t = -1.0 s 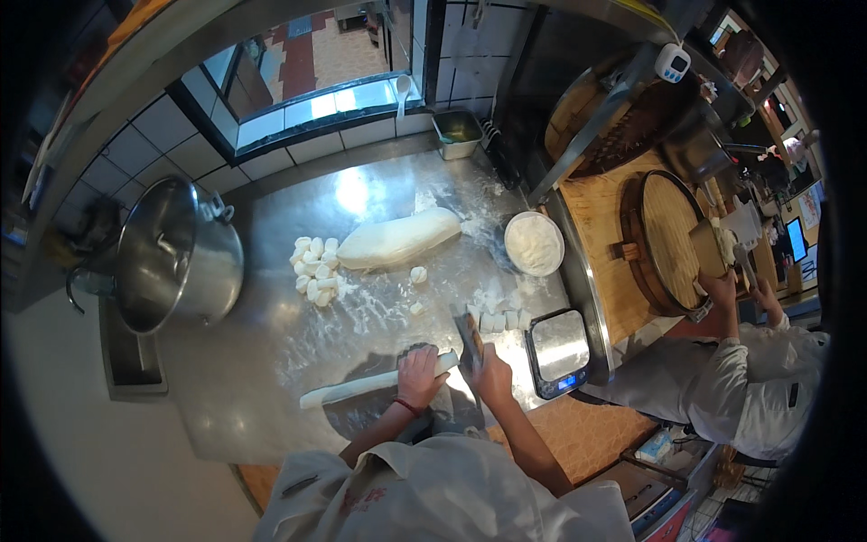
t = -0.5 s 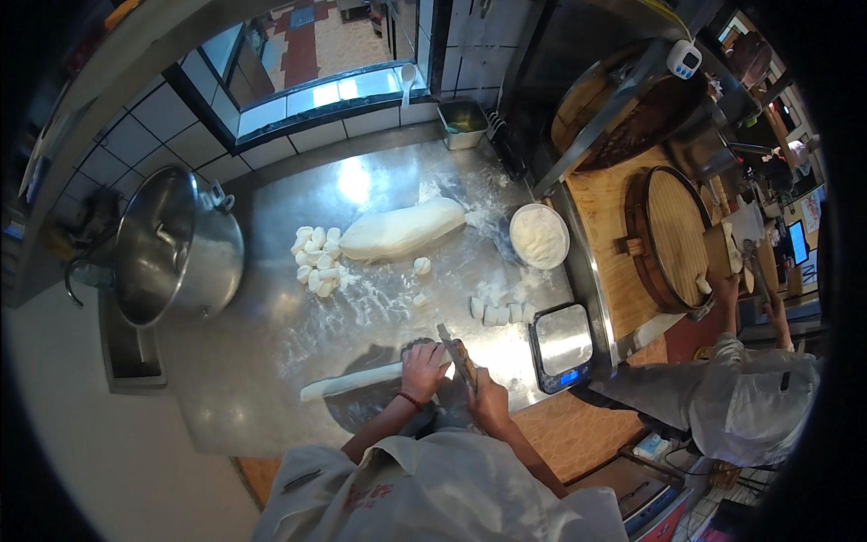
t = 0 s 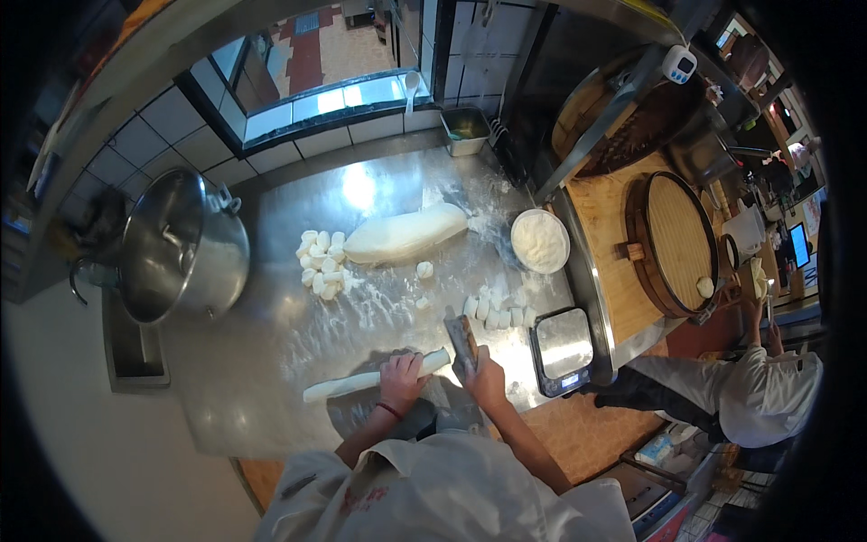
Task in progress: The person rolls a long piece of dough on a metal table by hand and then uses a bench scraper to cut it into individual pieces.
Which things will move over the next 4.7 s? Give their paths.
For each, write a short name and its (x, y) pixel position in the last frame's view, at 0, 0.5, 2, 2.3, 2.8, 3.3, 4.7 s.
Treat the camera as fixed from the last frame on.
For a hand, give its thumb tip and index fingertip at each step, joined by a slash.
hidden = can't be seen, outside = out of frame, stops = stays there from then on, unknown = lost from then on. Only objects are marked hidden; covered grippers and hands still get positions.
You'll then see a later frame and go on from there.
long dough rope: (378, 378) (394, 370) (387, 374) (386, 374) (382, 377) (397, 368) (396, 369)
bench scraper with wooden handle: (461, 337) (469, 341) (461, 308) (455, 343) (437, 331) (457, 336) (448, 343)
left hand: (432, 373)/(425, 354) (459, 354)/(452, 333) (438, 362)/(431, 343) (433, 365)/(426, 346) (437, 367)/(432, 348) (437, 360)/(432, 343) (434, 362)/(425, 344)
right hand: (465, 360)/(476, 352) (480, 370)/(488, 359) (459, 338)/(469, 329) (459, 372)/(470, 360) (444, 353)/(454, 345) (460, 361)/(470, 353) (459, 371)/(467, 362)

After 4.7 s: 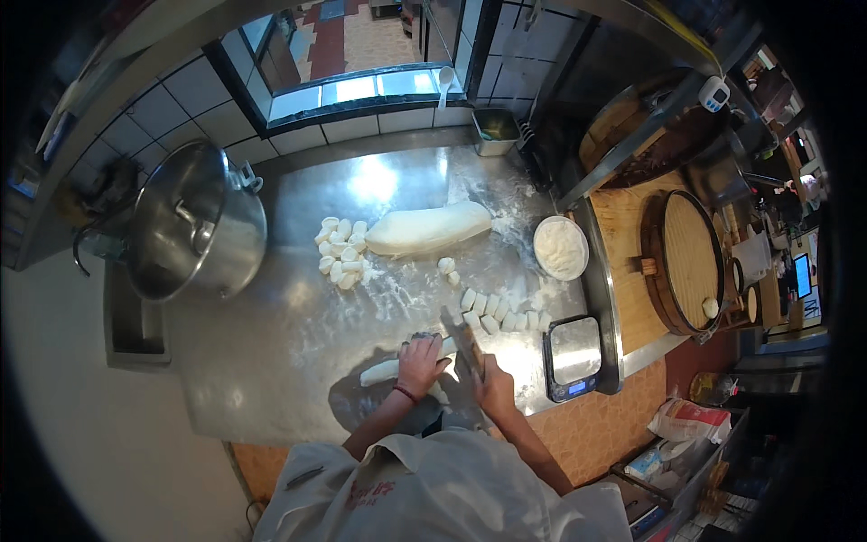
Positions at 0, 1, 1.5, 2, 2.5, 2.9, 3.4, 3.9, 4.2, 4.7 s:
bench scraper with wooden handle: (465, 341) (451, 334) (454, 339) (447, 334) (444, 348) (444, 327) (432, 355) (435, 330) (430, 344) (416, 347)
left hand: (447, 359)/(440, 340) (431, 364)/(424, 345) (448, 352)/(440, 335) (425, 366)/(417, 347) (438, 361)/(430, 342) (423, 370)/(412, 350) (425, 366)/(416, 349) (413, 370)/(403, 354) (415, 374)/(403, 354) (419, 370)/(410, 353)
right hand: (473, 371)/(482, 362) (458, 357)/(467, 347) (468, 370)/(476, 359) (457, 360)/(466, 349) (458, 377)/(464, 366) (446, 346)/(456, 338) (448, 385)/(454, 373) (437, 350)/(445, 338) (440, 373)/(447, 360) (430, 366)/(434, 354)

